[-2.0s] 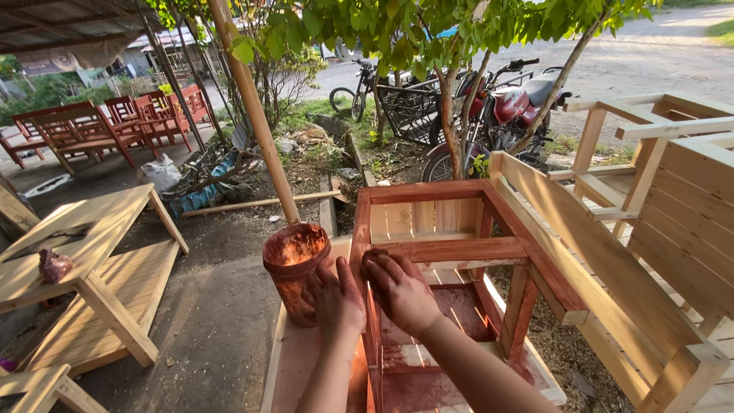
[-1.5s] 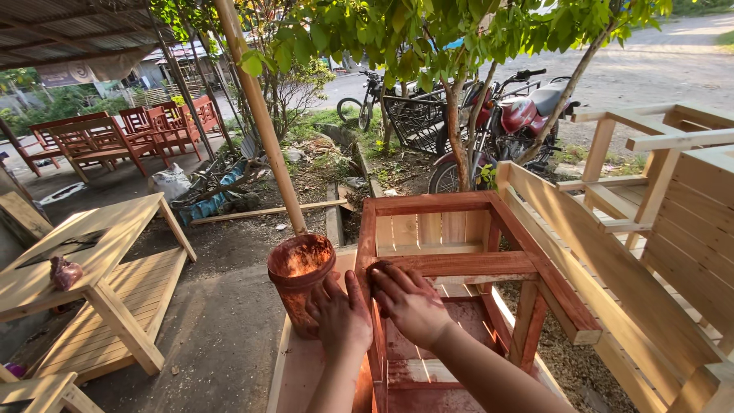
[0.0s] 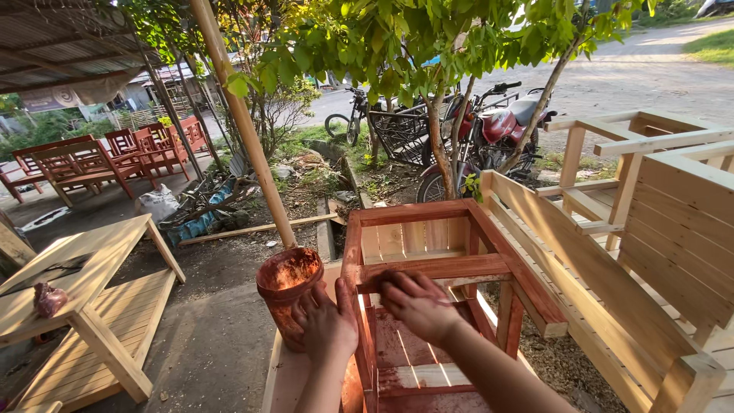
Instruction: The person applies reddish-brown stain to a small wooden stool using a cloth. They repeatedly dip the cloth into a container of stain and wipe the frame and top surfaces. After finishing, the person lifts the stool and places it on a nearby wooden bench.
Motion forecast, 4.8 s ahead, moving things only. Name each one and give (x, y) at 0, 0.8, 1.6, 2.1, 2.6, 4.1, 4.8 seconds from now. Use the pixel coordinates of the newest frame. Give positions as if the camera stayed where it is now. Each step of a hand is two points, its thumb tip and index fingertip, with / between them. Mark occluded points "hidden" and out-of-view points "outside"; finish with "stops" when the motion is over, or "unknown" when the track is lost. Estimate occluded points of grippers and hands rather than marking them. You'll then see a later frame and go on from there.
stain-soaked cloth: (384, 281) (489, 285) (489, 292) (467, 301) (445, 314) (516, 342) (525, 322)
left hand: (340, 284)/(315, 282) (350, 285)/(329, 286) (348, 293)/(323, 291) (352, 285)/(328, 285) (439, 307)/(418, 284) (508, 321)/(498, 317) (528, 304)/(518, 293)
right hand: (404, 311)/(380, 299) (466, 283)/(498, 268) (480, 299)/(496, 273) (496, 275)/(512, 272) (462, 285)/(447, 281) (539, 320)/(521, 341) (563, 318)/(546, 325)

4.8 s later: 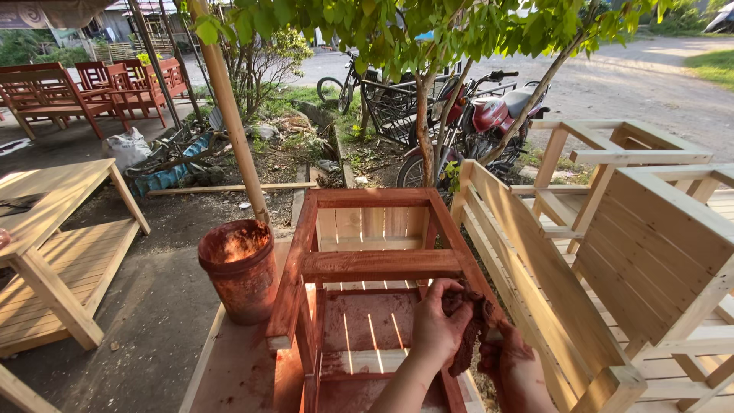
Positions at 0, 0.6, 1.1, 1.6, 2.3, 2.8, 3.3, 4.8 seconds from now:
stain-soaked cloth: (468, 324) (472, 322) (454, 288) (407, 294) (439, 294) (407, 355) (351, 363) (428, 359)
small red-stained wooden stool: (381, 293) (381, 294) (373, 292) (373, 292) (381, 296) (381, 296) (393, 297) (404, 302)
left hand: (474, 306)/(466, 295) (475, 298)/(466, 291) (455, 288)/(448, 278) (431, 287)/(434, 284) (440, 288)/(427, 272) (377, 363)/(373, 351) (345, 401)/(340, 390) (343, 412)/(338, 397)
right hand: (506, 322)/(491, 326) (505, 318)/(494, 336) (495, 317)/(484, 342) (488, 318)/(480, 341) (488, 335)/(458, 355) (394, 341)/(392, 343) (344, 381)/(338, 353) (438, 369)/(433, 352)

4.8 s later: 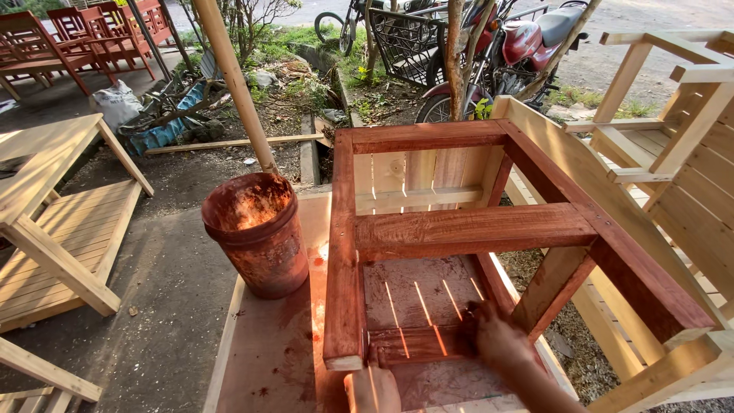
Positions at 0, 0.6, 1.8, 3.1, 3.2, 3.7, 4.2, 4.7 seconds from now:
stain-soaked cloth: (475, 322) (409, 329) (492, 343) (522, 293) (541, 284) (493, 320) (515, 272) (527, 273)
small red-stained wooden stool: (459, 264) (458, 263) (452, 264) (433, 267) stops
left hand: (382, 382)/(375, 364) (385, 388)/(372, 361) (391, 386)/(375, 337) (522, 266)/(517, 257) (532, 251)/(532, 257) (508, 339)/(506, 297) (530, 275)/(507, 245) (525, 257)/(514, 242)
right hand: (488, 334)/(480, 314) (416, 332)/(412, 312) (502, 352)/(495, 340) (503, 365)/(489, 349) (506, 372)/(487, 350) (517, 347)/(500, 342) (522, 331)/(498, 325) (637, 298)/(600, 283)

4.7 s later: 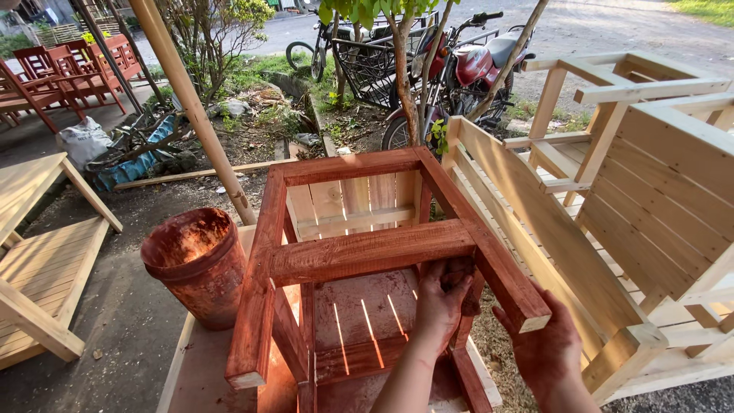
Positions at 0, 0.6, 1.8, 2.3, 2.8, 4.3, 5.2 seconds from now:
stain-soaked cloth: (461, 282) (463, 292) (423, 318) (422, 328) (408, 321) (351, 325) (343, 391)
small red-stained wooden stool: (369, 281) (367, 279) (361, 280) (360, 278) (360, 279) (370, 274) (387, 263)
left hand: (456, 267)/(450, 255) (455, 268)/(461, 262) (431, 324)/(433, 298) (442, 362)/(445, 361) (439, 337)/(436, 343) (361, 349)/(357, 325) (346, 374)/(348, 351)
right hand: (552, 297)/(526, 286) (566, 294)/(536, 275) (452, 375)/(457, 346) (448, 388)/(447, 352) (460, 393)/(453, 348) (439, 372)/(454, 338) (400, 359)/(412, 323)

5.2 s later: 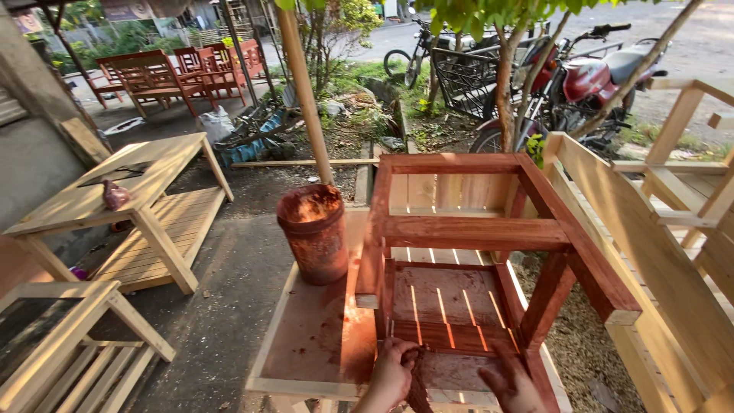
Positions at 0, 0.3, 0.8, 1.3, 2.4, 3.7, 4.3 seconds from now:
stain-soaked cloth: (413, 373) (372, 361) (261, 296) (282, 216) hidden hidden hidden
small red-stained wooden stool: (470, 262) (470, 262) (470, 262) (470, 262) (470, 262) (458, 202) (458, 193)
left hand: (418, 359)/(422, 339) (371, 345)/(377, 328) (259, 276)/(269, 259) (287, 201)/(279, 201) (389, 175)/(397, 198) (365, 136)/(362, 129) (346, 129)/(339, 137)
right hand: (471, 360)/(488, 330) (400, 341)/(397, 337) (277, 274)/(268, 276) (302, 189)/(293, 191) (585, 168)/(581, 190) (575, 139)/(552, 157) (607, 139)/(560, 157)

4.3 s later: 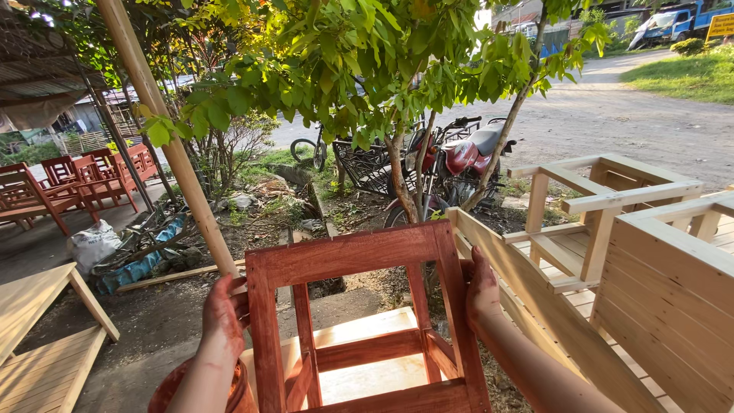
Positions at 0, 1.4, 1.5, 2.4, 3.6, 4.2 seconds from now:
small red-stained wooden stool: (361, 327) (396, 404) (398, 399) (420, 399) stops
red plastic stain bucket: (201, 392) (201, 392) (201, 392) outside outside outside
left hand: (233, 272)/(229, 275) (245, 372)/(252, 372) (244, 370)/(258, 374) (213, 362)/(221, 361) outside outside
right hand: (477, 244)/(447, 262) (572, 352)/(512, 368) (568, 346)/(511, 368) (260, 370)/(260, 351) outside outside

